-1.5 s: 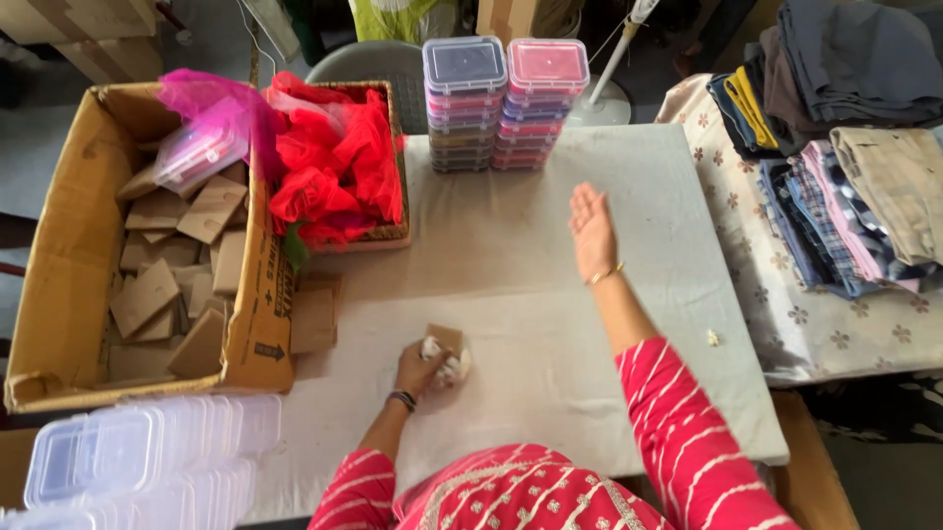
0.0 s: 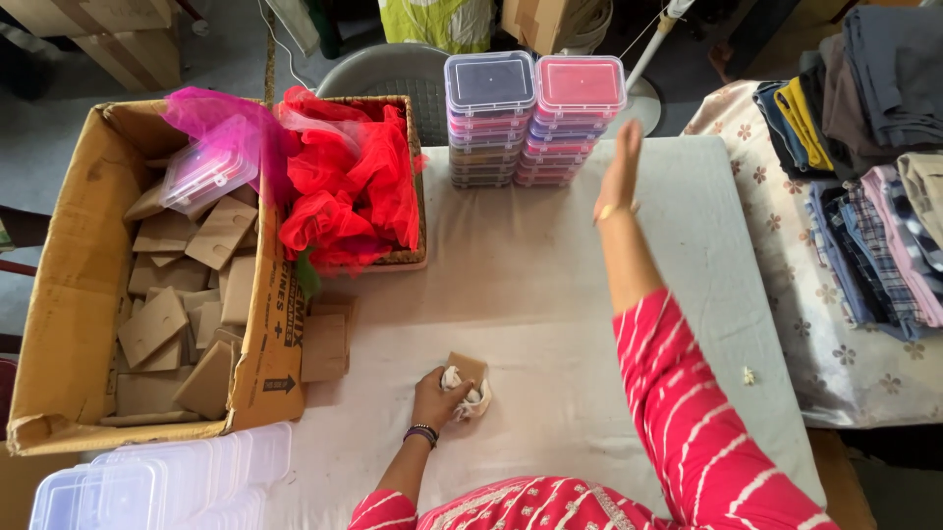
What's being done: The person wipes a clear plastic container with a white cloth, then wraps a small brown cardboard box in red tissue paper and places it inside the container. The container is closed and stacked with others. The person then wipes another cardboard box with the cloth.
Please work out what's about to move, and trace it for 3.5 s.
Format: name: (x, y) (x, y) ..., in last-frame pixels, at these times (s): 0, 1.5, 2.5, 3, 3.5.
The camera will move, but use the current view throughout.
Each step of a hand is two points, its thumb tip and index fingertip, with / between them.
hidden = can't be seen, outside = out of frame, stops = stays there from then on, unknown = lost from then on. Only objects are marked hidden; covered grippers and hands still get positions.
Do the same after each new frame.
small brown cardboard box: (464, 374) (485, 398) (481, 398) (464, 371) (467, 369)
white cloth: (467, 396) (471, 433) (482, 424) (468, 400) (471, 402)
left hand: (470, 384)/(461, 382) (460, 406)/(496, 408) (477, 428)/(484, 398) (468, 411)/(479, 383) (463, 409)/(485, 376)
right hand: (628, 126)/(637, 118) (478, 463)/(474, 450) unknown

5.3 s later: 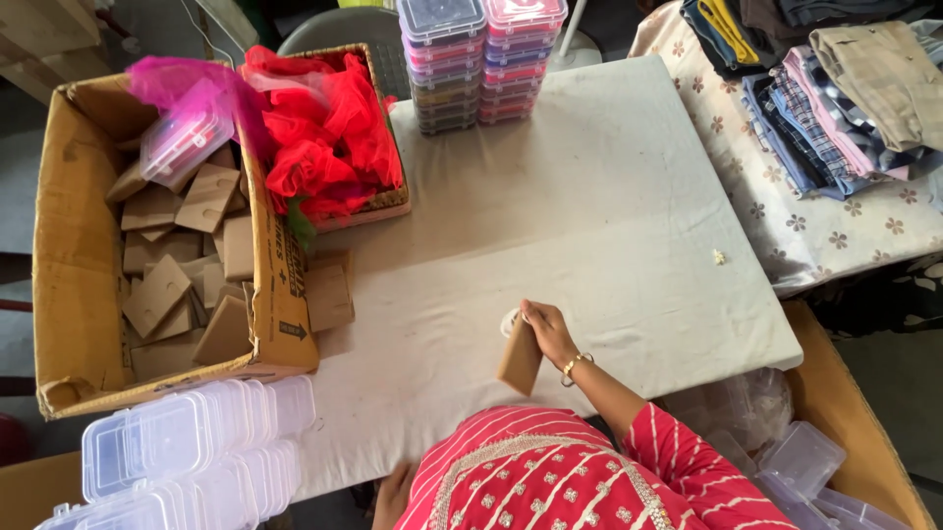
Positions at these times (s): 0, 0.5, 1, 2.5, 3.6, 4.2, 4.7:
small brown cardboard box: (520, 356) (509, 361) (509, 328) (467, 292) (471, 318) (493, 327) (501, 326)
white cloth: (510, 321) (499, 329) (506, 293) (471, 306) (455, 277) (468, 272) (469, 269)
right hand: (524, 302)/(529, 327) (511, 310)/(516, 332) (522, 280)/(519, 293) (488, 335)/(478, 293) (470, 301)/(452, 268) (481, 283)/(466, 254) (483, 281)/(471, 252)

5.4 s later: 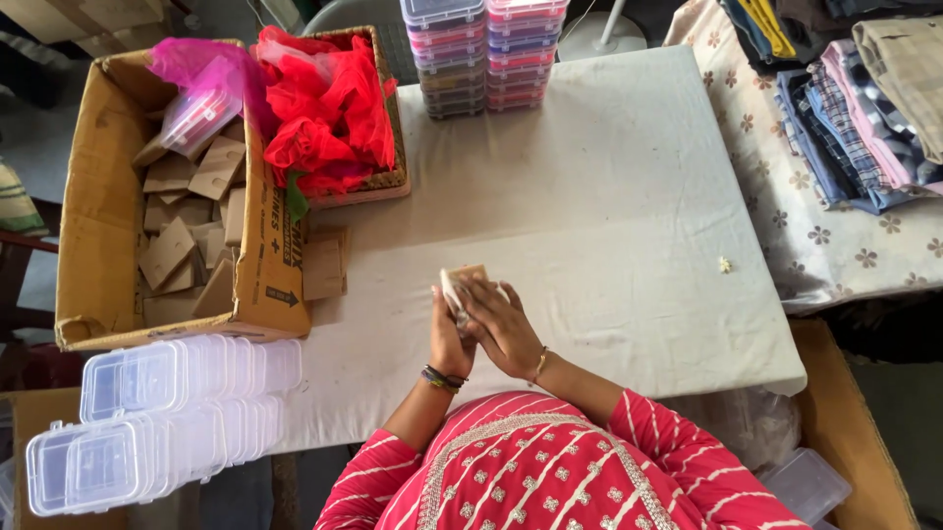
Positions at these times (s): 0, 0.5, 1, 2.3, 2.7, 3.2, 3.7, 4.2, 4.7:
small brown cardboard box: (470, 287) (451, 286) (452, 291) (462, 306) (457, 270) (443, 257) (450, 265) stops
white cloth: (452, 294) (461, 284) (463, 276) (433, 249) (426, 282) (424, 281) (426, 288) (433, 293) (425, 278)
left hand: (434, 287)/(471, 274) (413, 276)/(459, 260) (412, 282)/(458, 272) (416, 275)/(458, 257) (405, 276)/(451, 255) (391, 269)/(446, 244) (397, 274)/(451, 253) (401, 273)/(457, 254) (407, 273)/(458, 255)
right hand: (472, 321)/(460, 290) (477, 311)/(468, 276) (478, 305)/(472, 269) (451, 276)/(441, 236) (447, 307)/(431, 271) (445, 302)/(430, 265) (448, 312)/(426, 273) (451, 314)/(434, 278) (450, 305)/(431, 269)

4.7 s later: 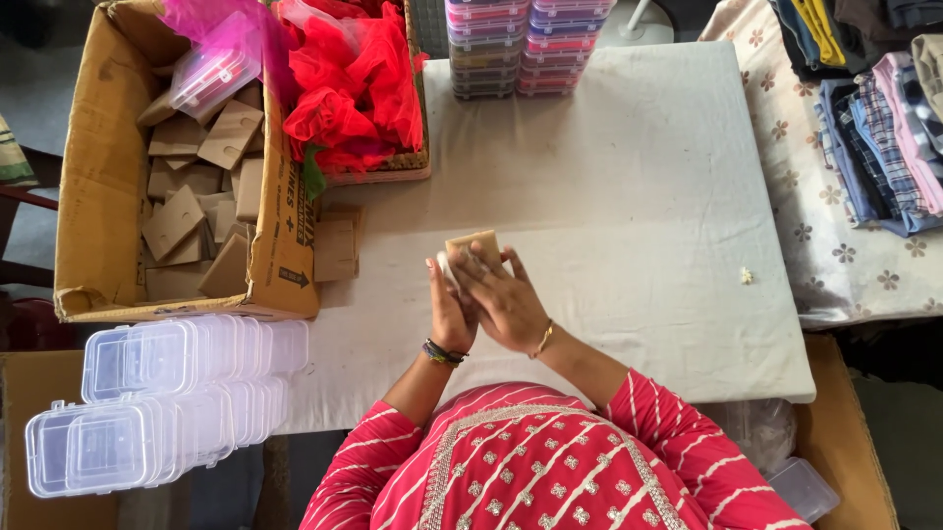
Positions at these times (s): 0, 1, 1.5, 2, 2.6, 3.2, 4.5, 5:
small brown cardboard box: (476, 256) (484, 292) (484, 285) (495, 290) (483, 294) (471, 298) (480, 262) (476, 268)
white cloth: (446, 268) (473, 242) (483, 227) (487, 235) (478, 242) (472, 264) (466, 273) (481, 281)
left hand: (427, 261)/(479, 245) (444, 264)/(489, 247) (444, 266)/(488, 252) (489, 274)/(500, 258) (466, 261)/(491, 247) (451, 252)/(472, 234) (443, 247)/(482, 233) (443, 253)/(484, 231)
right hand: (471, 297)/(454, 260) (486, 270)/(480, 230) (491, 256)/(490, 216) (495, 236)/(492, 222) (490, 267)/(478, 244) (619, 369)/(578, 291) (476, 304)/(470, 274) (488, 302)/(479, 283)

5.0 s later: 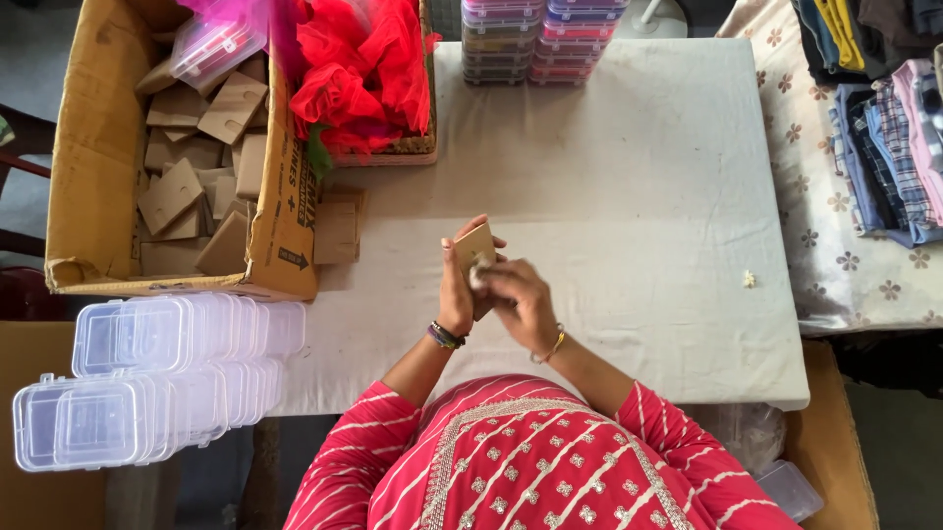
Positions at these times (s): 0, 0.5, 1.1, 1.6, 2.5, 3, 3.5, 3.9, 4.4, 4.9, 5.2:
small brown cardboard box: (476, 259) (490, 292) (490, 271) (492, 294) (495, 307) (466, 271) (473, 264) (469, 266) (476, 266) (472, 277) (493, 272)
white cloth: (480, 274) (493, 262) (470, 286) (500, 255) (482, 277) (487, 287) (471, 308) (465, 320) (471, 297) (475, 297) (506, 262)
left hand: (443, 243)/(486, 222) (459, 260)/(495, 230) (456, 261)/(504, 235) (459, 264)/(499, 237) (450, 257)/(511, 250) (427, 235)/(472, 217) (435, 237)/(478, 217) (419, 239)/(465, 216) (429, 248)/(483, 226) (420, 249)/(473, 228) (465, 249)/(501, 239)
right hand: (487, 296)/(479, 276) (495, 280)/(495, 271) (483, 303)/(474, 291) (502, 265)/(504, 249) (493, 289)/(479, 279) (496, 297)/(487, 287) (480, 318)/(473, 308) (476, 332)/(469, 324) (487, 302)/(475, 292) (480, 305)/(479, 298) (505, 260)/(504, 255)

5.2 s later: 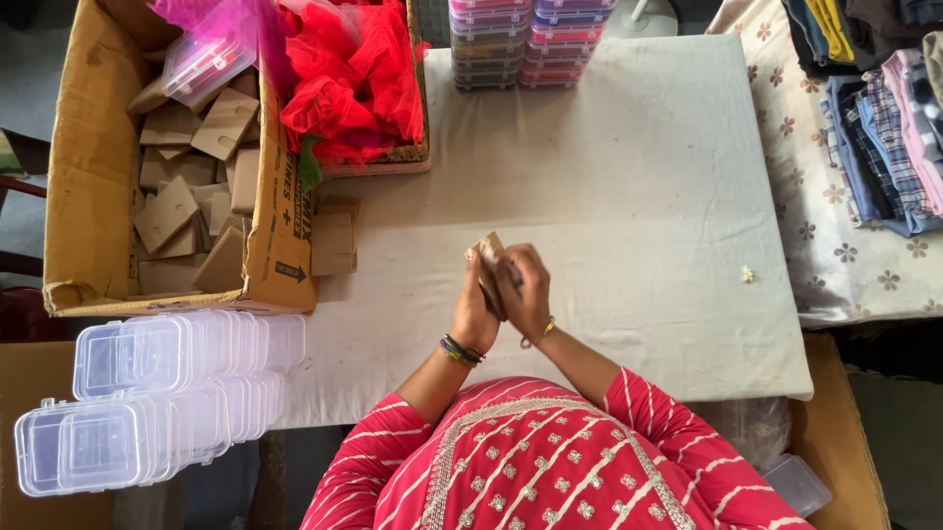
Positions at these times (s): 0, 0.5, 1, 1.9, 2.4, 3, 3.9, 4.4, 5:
small brown cardboard box: (491, 275) (484, 277) (483, 268) (494, 289) (495, 296) stops
white cloth: (502, 265) (495, 258) (480, 285) (502, 241) (478, 258) (496, 248) (485, 265) (480, 266) (494, 252)
left hand: (461, 253)/(497, 243) (446, 258)/(491, 240) (446, 258)/(497, 239) (448, 266)/(472, 256) (454, 267)/(488, 257) (452, 263)/(487, 254) (448, 268)/(486, 253) (445, 267)/(475, 256) (450, 272)/(479, 260)
right hand: (501, 263)/(500, 258) (500, 269)/(499, 260) (485, 295)/(483, 283) (502, 251)/(505, 242) (491, 268)/(485, 256) (504, 254)/(500, 245) (492, 274)/(488, 253) (496, 276)/(488, 261) (506, 258)/(501, 245)

